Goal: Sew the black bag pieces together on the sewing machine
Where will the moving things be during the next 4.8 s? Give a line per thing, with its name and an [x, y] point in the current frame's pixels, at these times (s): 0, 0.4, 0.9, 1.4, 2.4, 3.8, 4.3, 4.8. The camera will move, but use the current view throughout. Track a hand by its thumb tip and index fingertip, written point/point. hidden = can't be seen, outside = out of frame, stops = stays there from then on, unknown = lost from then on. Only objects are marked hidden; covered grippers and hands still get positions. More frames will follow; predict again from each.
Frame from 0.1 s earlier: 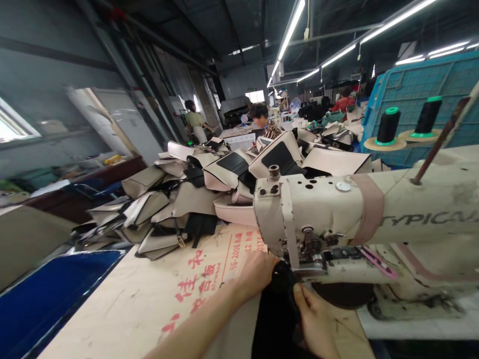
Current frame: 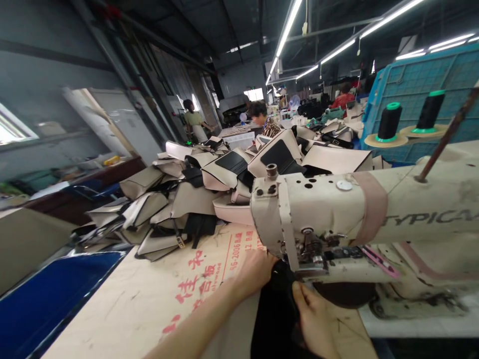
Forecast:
beige and black bag: [268, 317] [248, 311] [235, 326] [237, 321] [234, 323] [233, 325] [237, 322] [237, 325]
right hand: [297, 283]/[286, 286] [292, 280]/[285, 289] [297, 281]/[288, 292] [294, 280]/[286, 289] [292, 273]/[285, 278] [294, 278]/[292, 299] unknown

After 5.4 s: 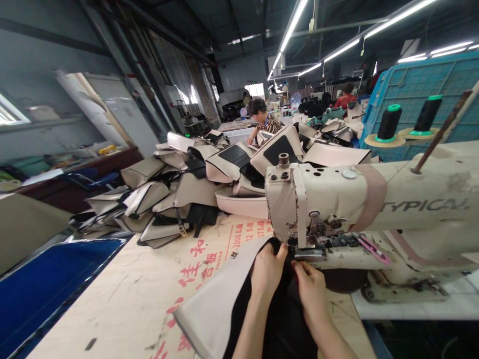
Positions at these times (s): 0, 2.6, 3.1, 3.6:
beige and black bag: [243, 302] [259, 298] [266, 293] [237, 340]
left hand: [282, 246]/[277, 260] [275, 265]/[277, 263] [282, 262]/[288, 247] [246, 315]/[243, 306]

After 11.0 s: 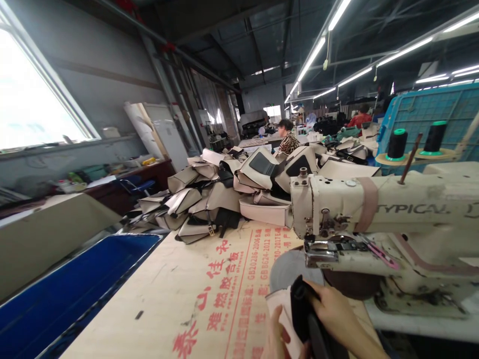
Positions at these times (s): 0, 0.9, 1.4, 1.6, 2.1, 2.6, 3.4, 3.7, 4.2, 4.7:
beige and black bag: [298, 319] [294, 322] [307, 318] [309, 312] [308, 309] [308, 305] [309, 305] [309, 309] [315, 314] [323, 315]
right hand: [307, 293]/[297, 287] [329, 327]/[320, 314] [334, 295]/[315, 286] [335, 298]/[316, 285] [316, 287]/[305, 285] [316, 283]/[315, 292] [318, 282]/[307, 283] [312, 277]/[308, 283] [315, 274]/[314, 283] [322, 276]/[320, 284]

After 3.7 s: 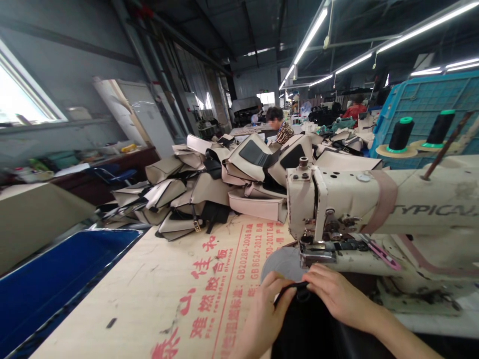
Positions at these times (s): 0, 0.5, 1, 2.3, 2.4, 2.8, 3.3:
beige and black bag: [305, 327] [312, 332] [320, 332] [278, 285] [277, 286] [267, 283] [255, 290]
left hand: [291, 294]/[299, 291] [287, 292]/[291, 282] [292, 288]/[294, 300] [289, 239]/[290, 244] [289, 238]/[290, 243] [291, 244]/[294, 240] [308, 251]/[288, 258]
right hand: [309, 287]/[304, 294] [312, 284]/[310, 294] [320, 286]/[318, 295] [303, 265]/[293, 269] [304, 263]/[295, 267] [302, 257]/[296, 260] [304, 261]/[296, 263]

